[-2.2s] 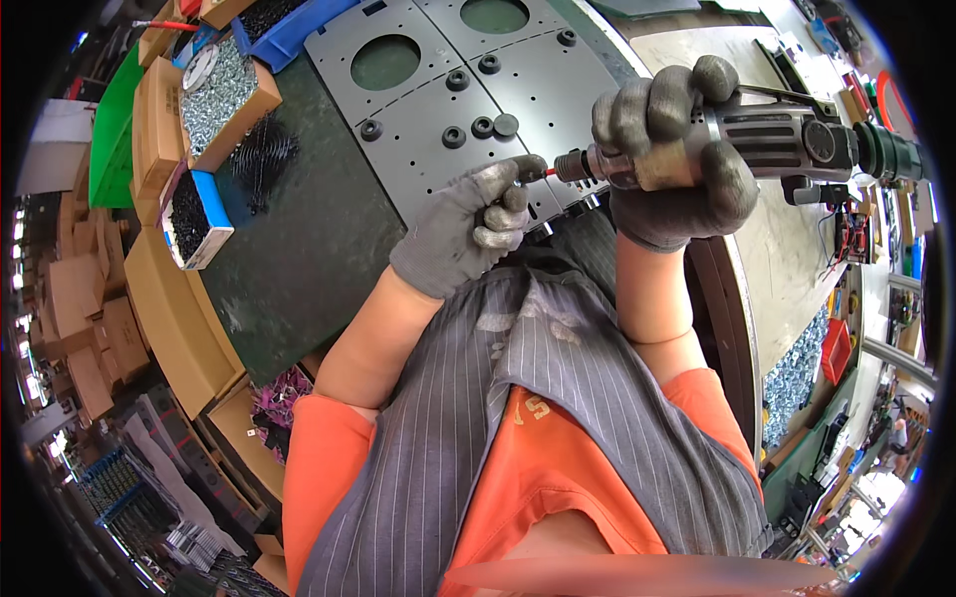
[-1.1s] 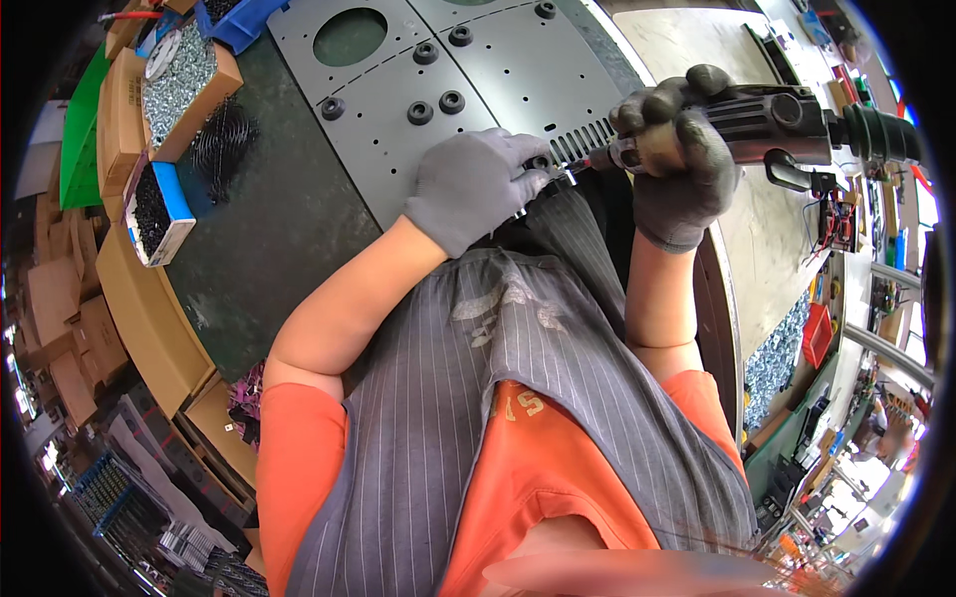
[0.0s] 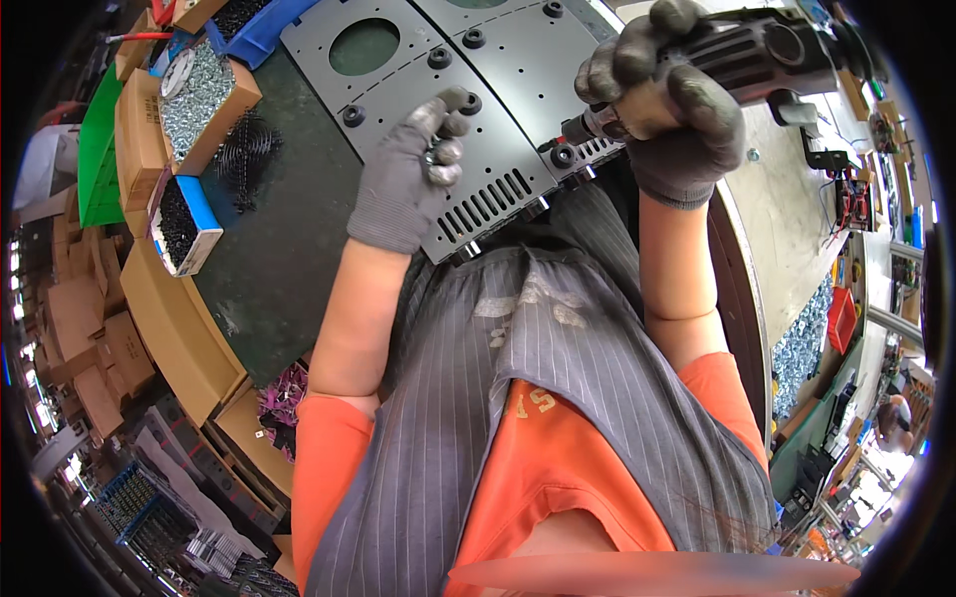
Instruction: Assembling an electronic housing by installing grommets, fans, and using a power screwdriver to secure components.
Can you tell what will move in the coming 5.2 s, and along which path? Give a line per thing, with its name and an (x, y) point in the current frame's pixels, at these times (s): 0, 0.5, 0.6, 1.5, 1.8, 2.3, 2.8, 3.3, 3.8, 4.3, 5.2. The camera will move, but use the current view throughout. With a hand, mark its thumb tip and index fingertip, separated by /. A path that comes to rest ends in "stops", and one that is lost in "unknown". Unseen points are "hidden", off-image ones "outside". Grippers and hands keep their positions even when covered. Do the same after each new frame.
pneumatic power screwdriver: (702, 82) (698, 97) (702, 104) (709, 122) (643, 93) (595, 76) (671, 71) (619, 29) (584, 34) (656, 109) (544, 123)
round black rubber foot: (471, 103) (471, 103) (471, 103) (522, 180) (525, 183) (522, 182) stops
round black rubber foot: (437, 116) (437, 116) (437, 116) (437, 116) (437, 116) (437, 116) (437, 116) (437, 116) (437, 116) (437, 116) (442, 238)
left hand: (432, 108)/(461, 99) (467, 144)/(507, 153) (466, 144)/(504, 154) (534, 190)/(526, 168) (540, 195)/(530, 170) (528, 175)/(514, 147) (401, 122)/(416, 99) (405, 142)/(427, 125) (408, 152)/(443, 143) (427, 153)/(471, 161) (456, 252)/(439, 218)
right hand: (710, 87)/(682, 7) (704, 118)/(665, 13) (701, 131)/(671, 20) (688, 125)/(681, 59) (580, 130)/(582, 61) (545, 132)/(526, 62) (638, 103)/(599, 8) (618, 56)/outside (547, 59)/outside (592, 136)/(595, 25) (489, 174)/(460, 93)

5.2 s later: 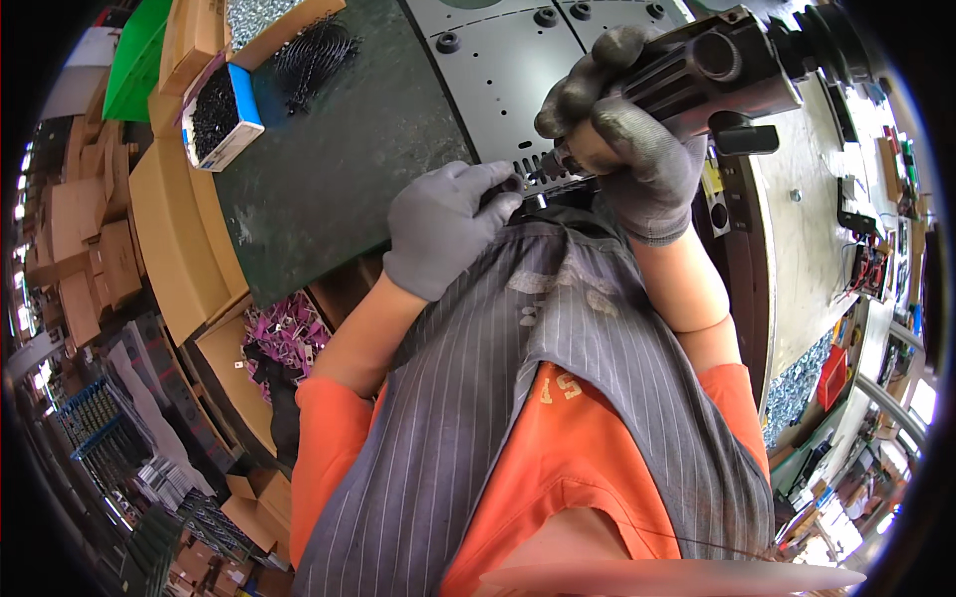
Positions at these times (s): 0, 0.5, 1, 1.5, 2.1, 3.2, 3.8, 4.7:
pneumatic power screwdriver: (680, 93) (561, 67) (652, 87) (669, 82) (645, 86) (764, 72) (758, 65) outside
left hand: (516, 203)/(507, 166) (516, 197)/(494, 184) (456, 143)/(466, 135) outside (231, 120)/(219, 104) (500, 95)/(529, 89) (529, 99)/(562, 100) (516, 97)/(539, 82)
right hand: (620, 119)/(606, 41) (481, 145)/(469, 85) (567, 155)/(574, 55) (635, 120)/(605, 66) (615, 127)/(584, 67) (773, 86)/outside (773, 83)/outside outside

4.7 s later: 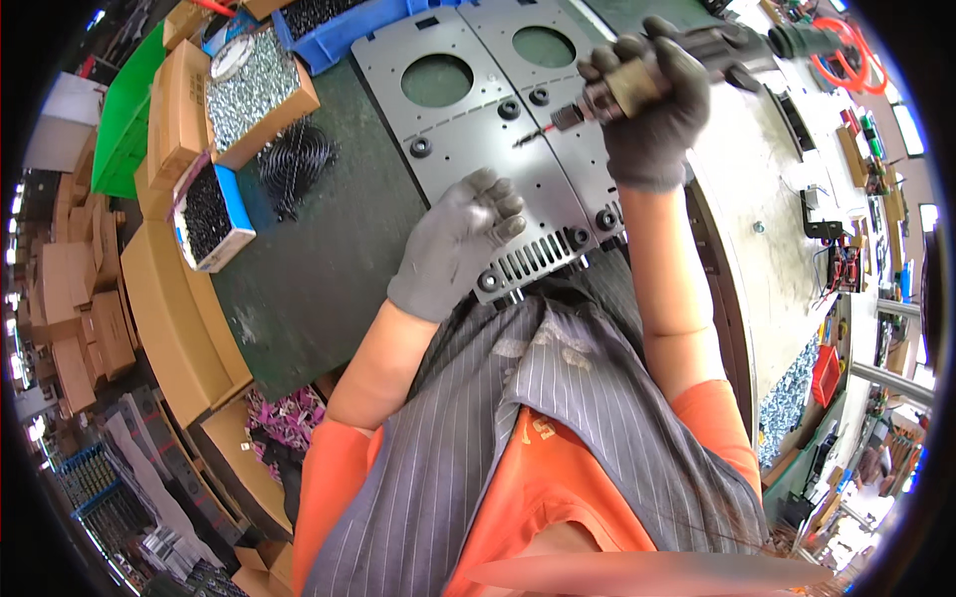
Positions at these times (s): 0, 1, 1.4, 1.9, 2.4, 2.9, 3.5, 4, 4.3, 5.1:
pneumatic power screwdriver: (672, 72) outside outside (740, 171) (749, 199) (725, 49) (678, 8) outside outside (722, 264)
left hand: (487, 201)/(507, 181) (462, 191)/(507, 195) (458, 179)/(495, 202) (514, 167)/(530, 228) (533, 170)/(555, 223) (497, 164)/(538, 177) (511, 173)/(544, 181) (509, 176)/(542, 183) (497, 176)/(527, 176) (468, 180)/(474, 160)
right hand: (679, 56)/(651, 24) (504, 8)/outside outside (753, 186)/(754, 99) (746, 207)/(742, 148) (713, 37)/(702, 15) (648, 2)/outside outside outside (707, 253)/(723, 237)

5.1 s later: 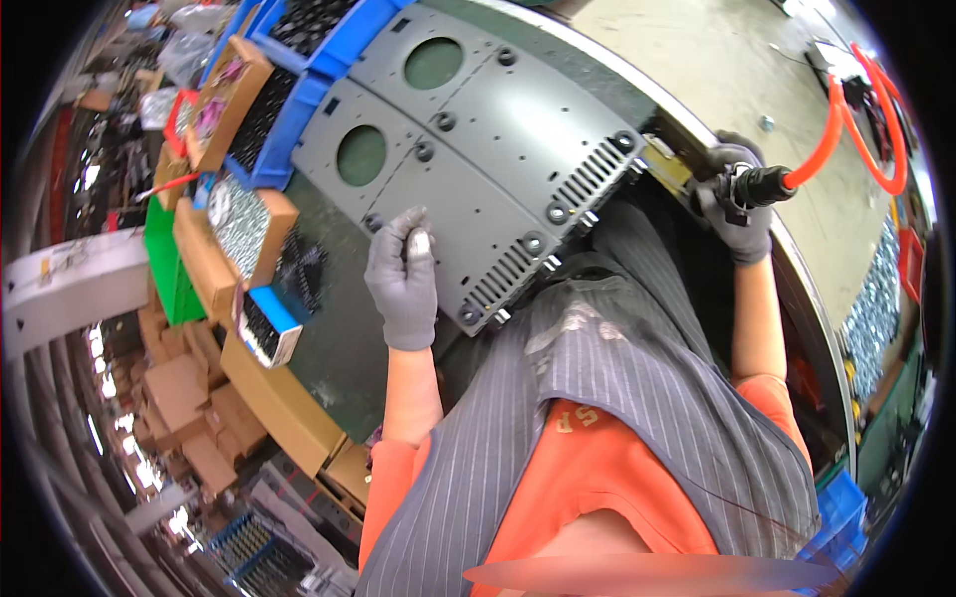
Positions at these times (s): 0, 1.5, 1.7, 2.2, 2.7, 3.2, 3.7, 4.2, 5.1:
pneumatic power screwdriver: (735, 188) (713, 176) stops
gray metal housing chassis: (414, 197) (422, 197) (424, 192) (436, 247) (197, 203) (342, 218) (386, 210) (360, 196) (361, 182)
gray metal housing chassis: (500, 116) (517, 90) (519, 86) (652, 137) (577, 96) (486, 62) (494, 83) (440, 68) (440, 68)
round black rubber foot: (557, 213) hidden (576, 217) (655, 296) hidden hidden hidden hidden hidden
round black rubber foot: (533, 243) (533, 243) (545, 251) (542, 353) hidden hidden hidden hidden hidden
round black rubber foot: (471, 313) (471, 313) (479, 321) (409, 411) hidden hidden hidden hidden hidden
left hand: (420, 234)/(419, 213) (397, 224)/(380, 209) (357, 212)/(343, 200) (273, 156)/(300, 153) (144, 218)/(129, 218) (318, 331)/(339, 297) (445, 300)/(431, 296) (439, 278)/(422, 270) (433, 272)/(414, 256)
right hand: (711, 183)/(720, 158) (387, 128)/(398, 83) (385, 123)/(381, 75) outside unknown

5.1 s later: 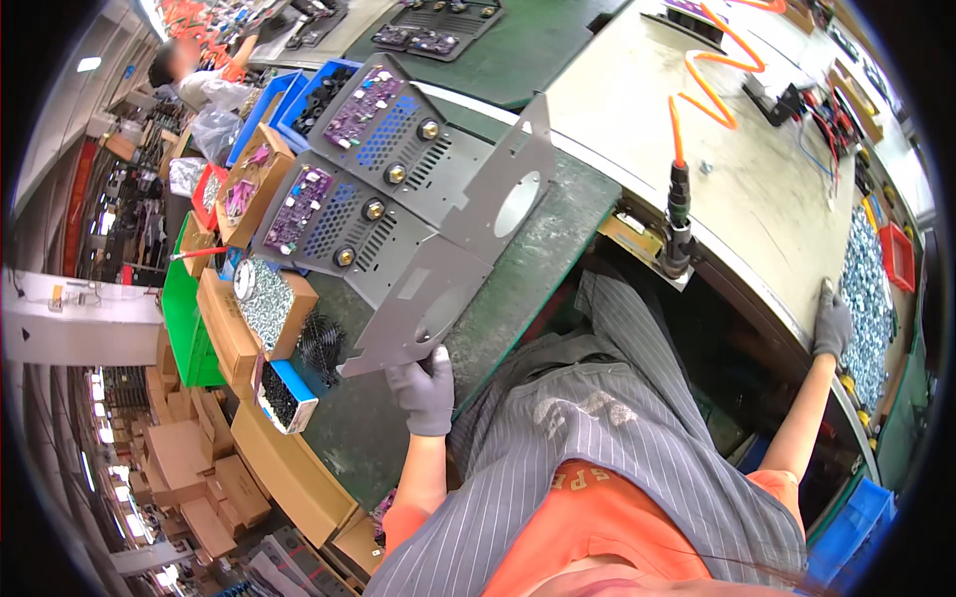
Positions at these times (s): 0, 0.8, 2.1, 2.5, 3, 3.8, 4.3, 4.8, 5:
red and black rocker switch: hidden hidden (612, 274) (526, 137) (514, 135) (500, 135) (539, 127) stops
red and black rocker switch: hidden hidden (587, 294) hidden hidden hidden (432, 262) (434, 283) (442, 273)
left hand: (442, 349)/(425, 334) (414, 347)/(374, 338) (577, 260)/(613, 250) (451, 304)/(482, 286) (532, 156)/(468, 143) (492, 114)/(453, 95) (350, 250)/(344, 180) (433, 316)/(390, 293) (438, 309)/(397, 286)
right hand: (829, 281)/(830, 300) (828, 223)/(833, 205) (622, 301)/(612, 260) (536, 163)/(538, 120) (534, 142)/(528, 96) (526, 138)/(513, 96) (442, 308)/(428, 233) (429, 285)/(449, 259) (448, 286)/(456, 251)

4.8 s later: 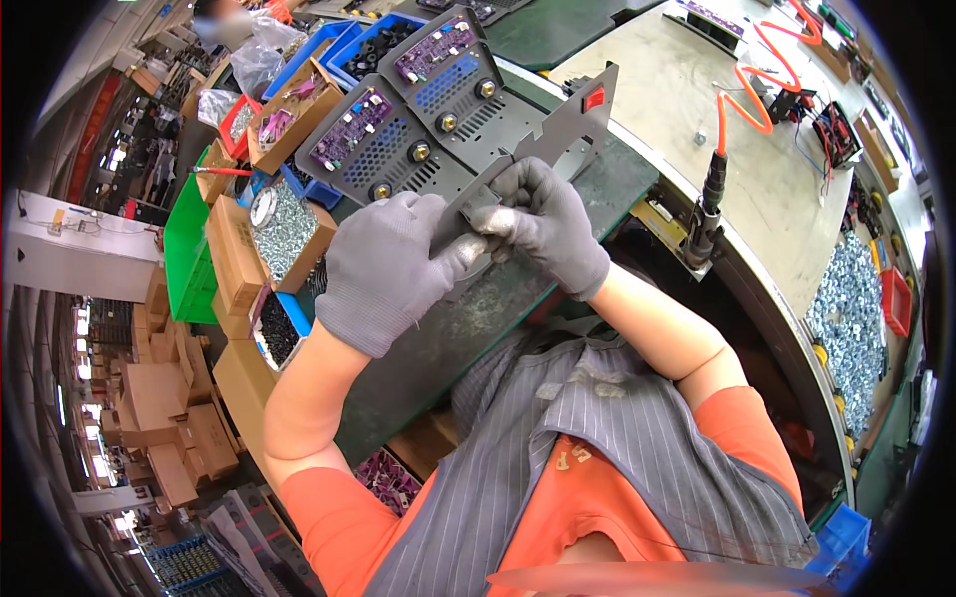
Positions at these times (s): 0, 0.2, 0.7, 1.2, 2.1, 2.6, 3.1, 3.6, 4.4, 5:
pneumatic power screwdriver: (704, 227) (704, 227) (704, 227) (704, 227) (704, 227) (704, 227) (704, 227) (709, 231) (718, 238) (746, 299)
red and black rocker switch: (481, 218) (490, 209) (488, 202) (477, 192) hidden hidden hidden (487, 202) stops
black square cooling fan: hidden hidden hidden hidden (318, 364) (318, 357) (281, 392) (313, 280) (532, 134) (532, 134)
black square cooling fan: hidden hidden hidden hidden (325, 368) (326, 355) (291, 393) (337, 315) (467, 213) (467, 213)
left hand: (478, 247)/(435, 220) (486, 240)/(444, 213) (492, 234)/(458, 208) (465, 218)/(443, 203) (322, 415)/(321, 420) (312, 357)/(303, 362) (274, 395)/(270, 401) (289, 281)/(304, 267) (353, 241)/(349, 236) (324, 309)/(311, 299)
right hand: (481, 215)/(500, 198) (499, 220)/(508, 191) (515, 211)/(478, 171) (493, 207)/(472, 165) (556, 140)/(528, 107) (572, 126)/(552, 83) (562, 140)/(538, 109) (535, 190)/(500, 142) (733, 204)/(712, 226) (738, 297)/(714, 255)

